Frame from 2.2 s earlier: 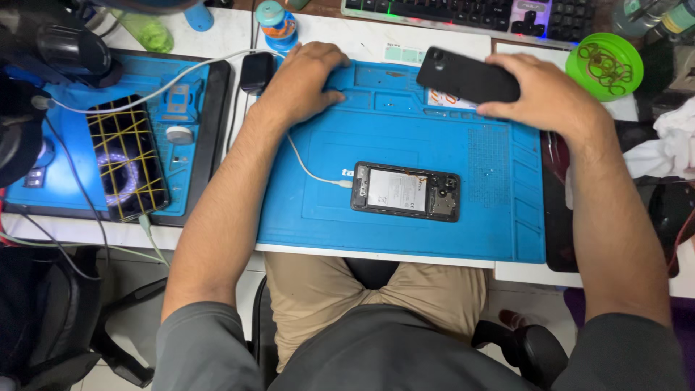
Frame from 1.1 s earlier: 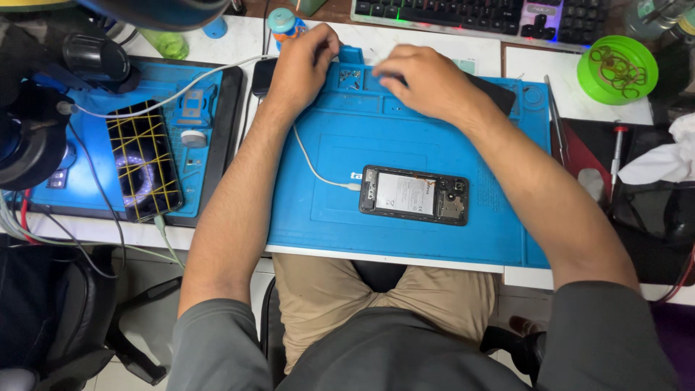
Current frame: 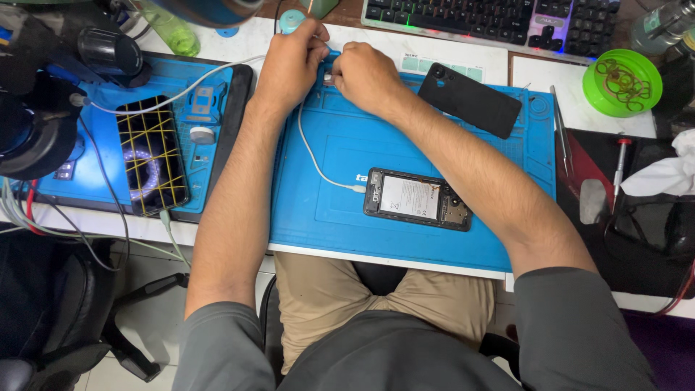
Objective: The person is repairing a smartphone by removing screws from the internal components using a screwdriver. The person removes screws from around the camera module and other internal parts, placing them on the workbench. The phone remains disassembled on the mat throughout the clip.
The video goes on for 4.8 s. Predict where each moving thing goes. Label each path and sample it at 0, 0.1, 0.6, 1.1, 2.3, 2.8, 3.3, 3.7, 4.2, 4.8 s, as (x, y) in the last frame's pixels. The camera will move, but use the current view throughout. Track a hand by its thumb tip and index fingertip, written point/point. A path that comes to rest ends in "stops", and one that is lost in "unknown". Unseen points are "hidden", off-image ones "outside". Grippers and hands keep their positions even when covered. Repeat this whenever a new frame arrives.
small clear plastic bag: (329, 78) (327, 81) (344, 75) (398, 111) (465, 124) (423, 120) (418, 122) (413, 117) (415, 110) (413, 110)
left hand: (323, 49)/(322, 37) (322, 48)/(320, 38) (324, 75)/(330, 74) (387, 107)/(389, 94) (397, 137)/(398, 135) (385, 94)/(381, 89) (396, 120)/(397, 112) (392, 121)/(391, 111) (394, 113)/(399, 89) (387, 107)/(395, 91)
right hand: (336, 78)/(335, 75) (334, 76)/(339, 76) (350, 70)/(355, 68) (397, 105)/(399, 85) (455, 108)/(447, 85) (413, 105)/(419, 85) (406, 108)/(411, 91) (410, 117)/(409, 103) (417, 104)/(414, 89) (401, 125)/(404, 99)

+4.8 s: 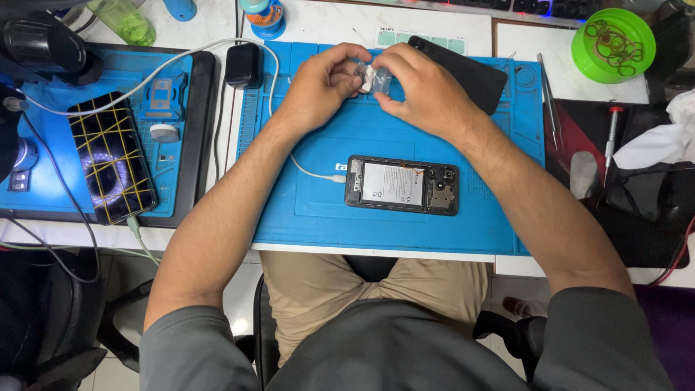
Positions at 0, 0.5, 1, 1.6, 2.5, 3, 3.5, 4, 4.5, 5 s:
left hand: (360, 79)/(368, 61) (356, 77)/(367, 64) (369, 79)/(371, 61) (363, 87)/(368, 60) (368, 82)/(372, 55) (371, 84)/(372, 53) (376, 87)/(375, 54) (374, 89)/(377, 56) (372, 87)/(376, 55) (379, 99)/(382, 53)
right hand: (376, 98)/(377, 69) (374, 99)/(378, 72) (373, 100)/(378, 70) (385, 70)/(383, 51) (389, 69)/(395, 58) (390, 71)/(396, 57) (390, 69)/(398, 56) (392, 68)/(401, 54) (393, 69)/(402, 53) (396, 62)/(402, 46)

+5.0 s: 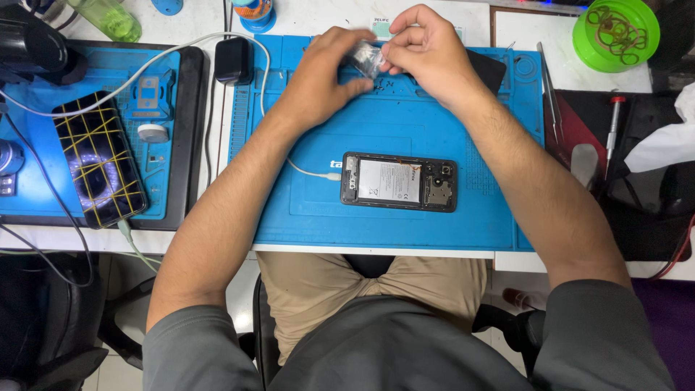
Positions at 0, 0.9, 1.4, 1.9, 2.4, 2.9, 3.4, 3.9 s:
small clear plastic bag: (368, 60) (317, 64) (324, 76) stops
metal tweezers: (548, 91) (543, 87) (567, 76) (558, 123) stops
silver screwdriver with red cap: (612, 129) (612, 129) (612, 129) (600, 96) (587, 62) (432, 28) (473, 40) (501, 85)
left hand: (370, 88)/(371, 39) (316, 90)/(319, 54) (319, 105)/(322, 59) (351, 93)/(361, 55) (363, 199)/(378, 141) (364, 97)/(366, 86) (391, 79)/(394, 76) (433, 122)/(431, 140)
right hand: (386, 48)/(393, 31) (528, 93)/(547, 70) (564, 86)/(563, 74) (568, 106)/(576, 92) (596, 49)/(596, 45) (416, 55)/(425, 39) (462, 46)/(477, 37) (473, 101)/(567, 40)

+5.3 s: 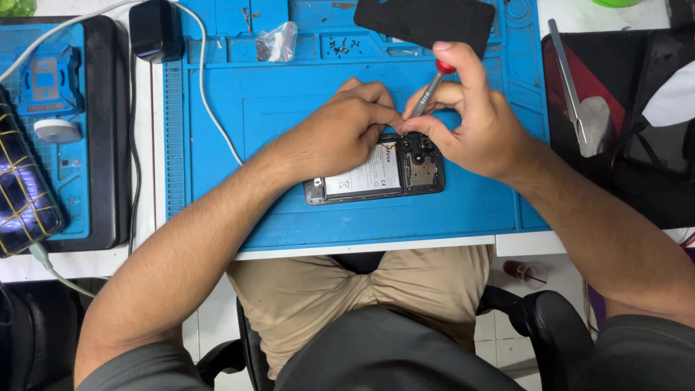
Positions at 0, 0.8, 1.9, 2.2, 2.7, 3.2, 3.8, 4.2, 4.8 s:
silver screwdriver with red cap: (428, 95) (431, 115) (496, 35) (493, 60) (490, 65) (460, 82) (448, 91) (444, 100) (444, 100)
left hand: (381, 132)/(407, 131) (338, 50)/(334, 43) (340, 45)/(333, 34) (402, 114)/(398, 92) (407, 120)/(401, 95) (407, 122)/(417, 94) (404, 131)/(424, 106) (402, 132)/(422, 104) outside
right hand: (412, 126)/(438, 51) (439, 108)/(428, 99) (485, 46)/outside (480, 63)/outside (473, 72)/outside (447, 88)/(476, 32) (435, 106)/(444, 54) (430, 113)/(434, 75) (447, 101)/(447, 73)

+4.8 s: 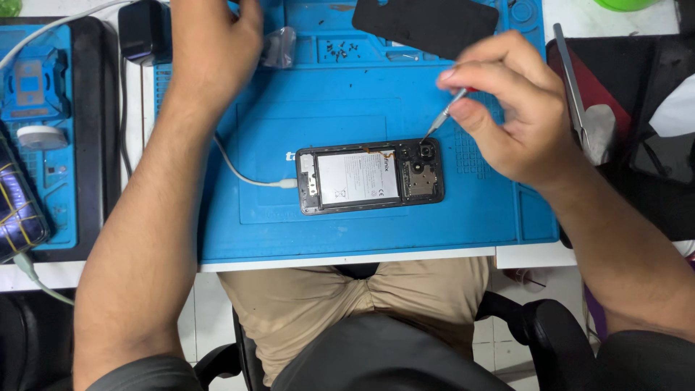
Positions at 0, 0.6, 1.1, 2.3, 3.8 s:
left hand: outside/(255, 2) (318, 37)/(324, 32) (336, 51)/(340, 49) (338, 46)/(342, 41) (337, 33)/(335, 32)
right hand: (451, 111)/(451, 83) (444, 123)/(441, 94) (438, 121)/(435, 88) (453, 103)/(443, 67) (444, 106)/(446, 61)

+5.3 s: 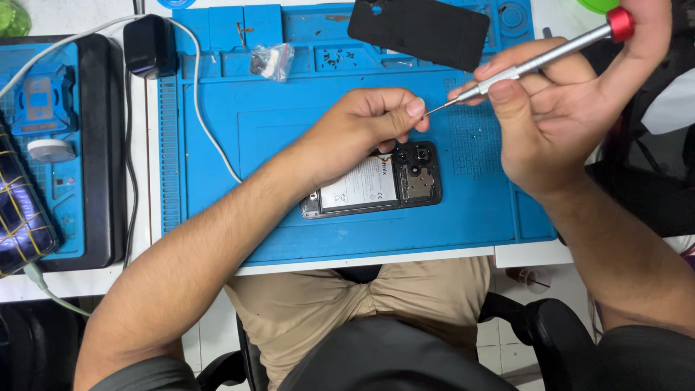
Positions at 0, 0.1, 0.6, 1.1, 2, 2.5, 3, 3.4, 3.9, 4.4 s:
silver screwdriver with red cap: (529, 66) (528, 67) (520, 78) (476, 102) (447, 127) (464, 130) (458, 126) (444, 135) (455, 120) (457, 120)
left hand: (419, 107)/(423, 134) (420, 108)/(424, 135) (419, 110)/(425, 134) (428, 155)/(432, 145) (413, 151)/(430, 149) unknown
right hand: (495, 84)/(630, 16) (493, 83)/(622, 10) (483, 92)/(592, 23) (458, 116)/(489, 55) (441, 141)/(441, 102) (449, 133)/(456, 112) (460, 135)/(457, 107) (428, 147)/(439, 117) (448, 125)/(457, 88) (442, 132)/(459, 85)

